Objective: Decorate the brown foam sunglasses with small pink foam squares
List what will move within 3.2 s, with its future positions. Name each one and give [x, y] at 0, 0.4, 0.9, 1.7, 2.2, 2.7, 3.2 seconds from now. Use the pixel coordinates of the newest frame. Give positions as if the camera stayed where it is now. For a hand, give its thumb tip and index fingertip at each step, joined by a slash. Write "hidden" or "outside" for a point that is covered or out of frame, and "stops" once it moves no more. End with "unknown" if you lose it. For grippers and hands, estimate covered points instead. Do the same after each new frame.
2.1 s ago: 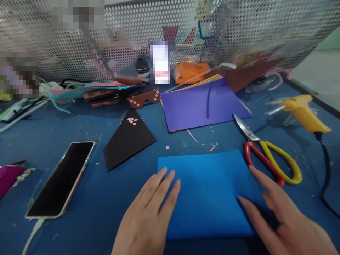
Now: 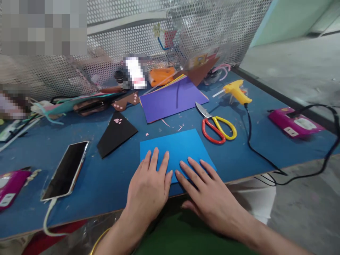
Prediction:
blue craft sheet: [175, 156] [176, 157] [177, 159] [175, 159] [174, 158] [171, 163] [171, 164]
left hand: [169, 172]/[166, 154] [179, 198]/[176, 173] [163, 212]/[157, 180] [159, 196]/[165, 180] [153, 191]/[162, 176] [139, 186]/[151, 175] [128, 182]/[138, 171]
right hand: [182, 202]/[176, 174] [185, 197]/[176, 175] [181, 201]/[176, 175] [187, 188]/[178, 173] [188, 180]/[175, 169] [207, 174]/[193, 166] [214, 186]/[197, 175]

